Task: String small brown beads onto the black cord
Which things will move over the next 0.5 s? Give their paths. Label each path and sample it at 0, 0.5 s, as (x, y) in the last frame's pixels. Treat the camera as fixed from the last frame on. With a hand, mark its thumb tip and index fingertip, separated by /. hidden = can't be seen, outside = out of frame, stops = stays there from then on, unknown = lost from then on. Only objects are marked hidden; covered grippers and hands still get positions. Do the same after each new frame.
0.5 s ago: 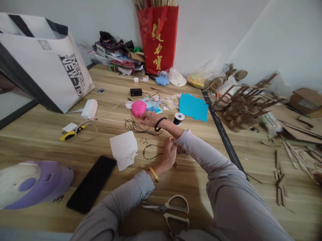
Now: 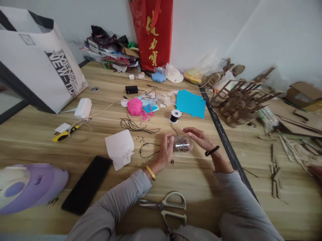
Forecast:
right hand: (187, 133)/(183, 131) (188, 141)/(184, 134)

